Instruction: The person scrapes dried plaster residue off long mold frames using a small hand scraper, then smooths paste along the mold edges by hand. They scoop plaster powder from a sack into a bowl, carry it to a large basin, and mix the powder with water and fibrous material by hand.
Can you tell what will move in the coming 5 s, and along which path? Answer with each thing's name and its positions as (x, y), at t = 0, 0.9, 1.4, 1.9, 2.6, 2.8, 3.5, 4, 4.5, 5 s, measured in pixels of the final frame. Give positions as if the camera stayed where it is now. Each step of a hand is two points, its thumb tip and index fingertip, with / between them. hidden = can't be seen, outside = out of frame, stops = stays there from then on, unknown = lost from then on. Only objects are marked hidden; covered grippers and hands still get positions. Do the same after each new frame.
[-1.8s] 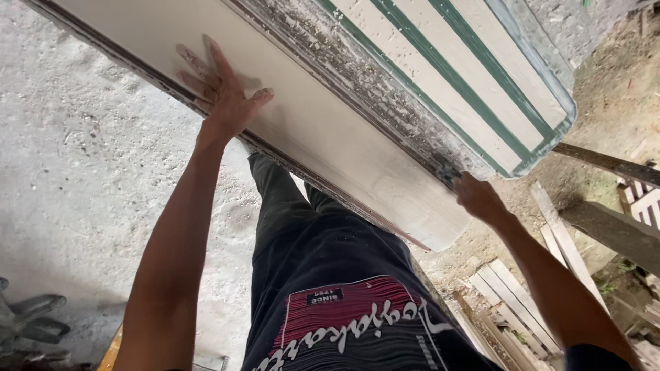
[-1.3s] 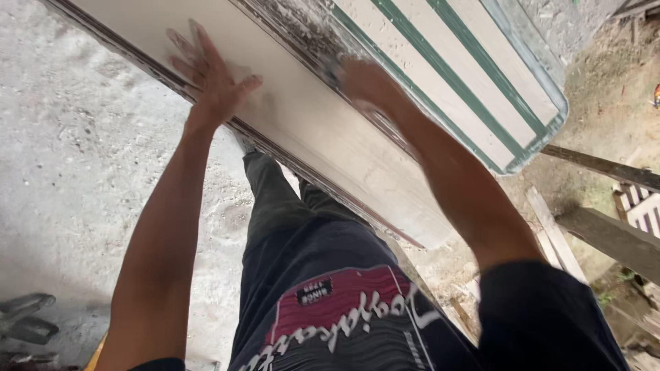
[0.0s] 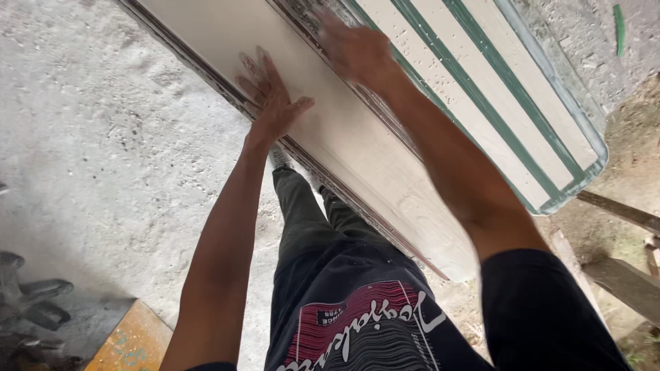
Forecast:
small hand scraper: (328, 31) (370, 108) (277, 21) (390, 134) outside outside (287, 15) outside (275, 8) outside
left hand: (318, 100)/(263, 52) (335, 130)/(288, 78) (307, 115)/(304, 81) outside outside (202, 5)/outside outside outside outside outside
right hand: (329, 51)/(321, 32) (338, 85)/(341, 81) outside (366, 117)/(371, 115) outside outside (274, 7)/(302, 23) outside outside outside

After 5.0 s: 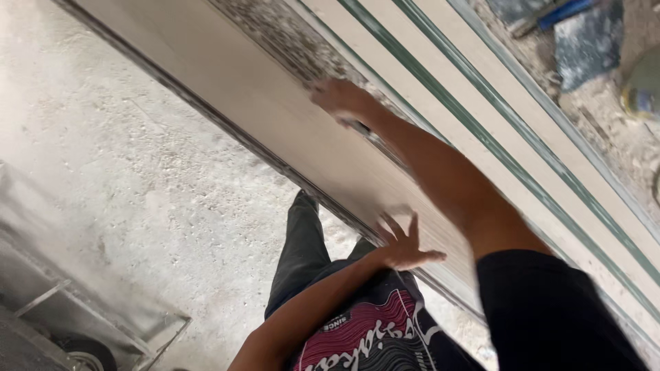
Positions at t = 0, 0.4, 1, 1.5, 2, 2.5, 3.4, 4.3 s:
small hand scraper: (340, 108) (417, 175) (360, 124) (441, 168) (319, 71) (443, 200) (375, 144) (395, 145)
left hand: (443, 255)/(411, 212) (298, 112)/(277, 91) (296, 106)/(225, 65) (297, 107)/(230, 70) (297, 108)/(230, 69) (291, 109)/(225, 68) (316, 131)/(257, 86) (192, 17)/outside
right hand: (309, 94)/(315, 95) (384, 154)/(380, 145) (356, 129)/(337, 99) (425, 167)/(424, 152) (312, 78)/(313, 62) (436, 197)/(434, 180) (345, 126)/(350, 122) (376, 139)/(390, 142)

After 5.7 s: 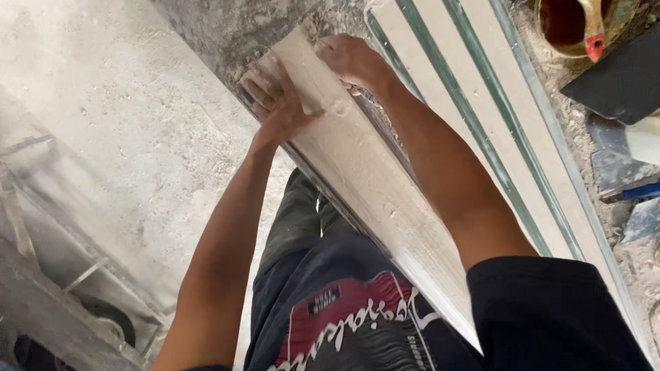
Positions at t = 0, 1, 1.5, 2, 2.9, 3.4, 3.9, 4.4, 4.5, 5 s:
small hand scraper: (338, 67) (376, 120) (336, 69) (344, 70) (354, 63) (410, 141) (348, 59) outside outside outside
left hand: (329, 114)/(275, 56) (349, 140)/(302, 83) (345, 139)/(301, 77) (341, 136)/(293, 74) (338, 133)/(290, 73) (340, 135)/(294, 77) (327, 135)/(298, 74) outside outside outside
right hand: (325, 58)/(327, 62) (341, 88)/(347, 80) (315, 53)/(324, 52) (334, 47)/(341, 71) (340, 29)/(341, 41) (396, 136)/(401, 137) (340, 61)/(340, 23) outside outside outside

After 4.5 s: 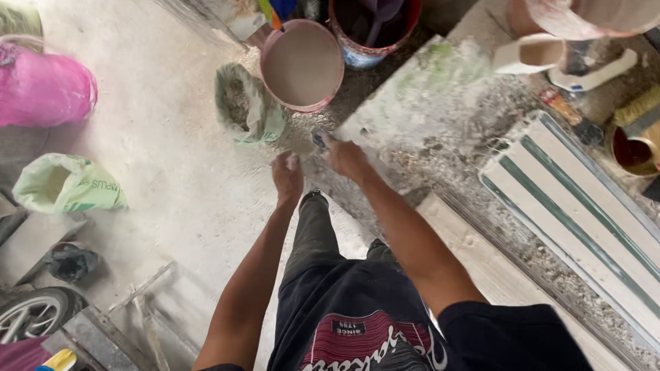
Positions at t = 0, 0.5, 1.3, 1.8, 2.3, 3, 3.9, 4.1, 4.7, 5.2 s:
small hand scraper: (326, 142) (339, 135) (317, 212) (408, 265) (473, 299) (592, 258) (606, 284) stops
plaster-coated mixing bucket: (583, 15) (583, 15) (583, 15) (583, 15) (583, 15) (583, 15) outside (389, 42) (271, 136) (257, 113)
left hand: (299, 149)/(290, 143) (313, 137)/(322, 144) (283, 147)/(292, 158) (249, 130)/(243, 134) (366, 177)/(356, 172) (452, 203)/(434, 200) (480, 12)/outside (350, 57)/(367, 43) (277, 86)/(291, 81) (229, 117)/(244, 114)
right hand: (322, 153)/(319, 133) (362, 161)/(351, 130) (315, 218)/(320, 213) (395, 276)/(405, 273) (454, 306)/(465, 297) (589, 261)/(593, 244) (395, 354)/(383, 363) (392, 327)/(386, 335) (310, 232)/(333, 225) (274, 153)/(291, 148)

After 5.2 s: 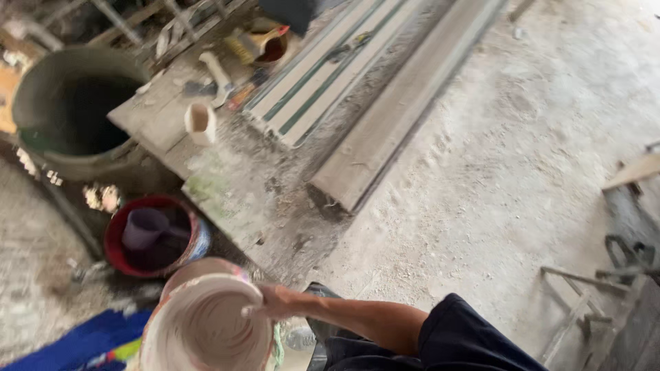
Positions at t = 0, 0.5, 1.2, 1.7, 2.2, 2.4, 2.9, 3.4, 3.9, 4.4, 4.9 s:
plaster-coated mixing bucket: (208, 328) (227, 330) (232, 322) (212, 305) (200, 296) (186, 292) (179, 303) (213, 330) (220, 327) (234, 335) (213, 321)
purple plastic water dipper: (146, 229) (146, 229) (132, 226) (151, 237) (137, 239) (125, 241) (129, 266) (174, 310) (148, 231) (157, 229) (136, 247)
left hand: (216, 358)/(217, 344) (241, 361)/(229, 361) (238, 346)/(226, 351) (224, 324)/(216, 324) (218, 314)/(204, 320) (198, 303)/(186, 310) (192, 312)/(183, 316) (228, 341)/(207, 353) (237, 341)/(222, 352) (249, 349)/(239, 351) (231, 334)/(220, 345)
right hand: (245, 309)/(245, 294) (182, 245)/(188, 247) (163, 238)/(172, 226) (184, 238)/(182, 233) (160, 235)/(174, 227) (153, 238)/(165, 226) (166, 259)/(175, 242) (217, 290)/(215, 287) (183, 244)/(181, 234) (182, 233)/(185, 228) (170, 238)/(176, 231)

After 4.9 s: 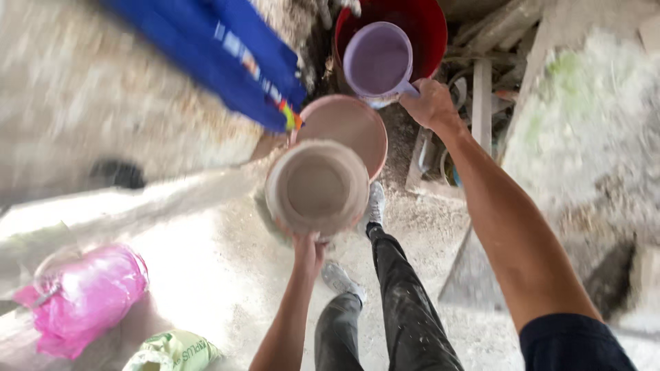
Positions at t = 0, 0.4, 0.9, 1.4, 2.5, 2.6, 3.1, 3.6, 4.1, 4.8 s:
plaster-coated mixing bucket: (317, 190) (316, 190) (316, 189) (317, 189) (310, 211) (308, 232) (245, 350) (146, 334) (145, 297) (140, 298)
purple plastic water dipper: (378, 61) (367, 132) (360, 148) (371, 127) (381, 55) (381, 55) hidden hidden hidden hidden
light green sack of plaster powder: (170, 353) (170, 353) (170, 353) (170, 353) (170, 353) (170, 353) (170, 353) (170, 353) (170, 353) outside
left hand: (319, 225)/(299, 212) (321, 223)/(294, 200) (321, 223)/(292, 204) (320, 229)/(294, 211) (313, 248)/(301, 225) (309, 264)/(297, 240) (259, 369)/(238, 347) (191, 345)/(173, 344) (187, 297)/(191, 293) outside
right hand: (401, 92)/(408, 91) (389, 167)/(405, 157) (378, 194)/(388, 182) (375, 181)/(383, 168) (312, 170)/(333, 160) (313, 186)/(332, 177) (271, 281)/(292, 273) (159, 292)/(178, 280) (147, 263)/(153, 251) outside

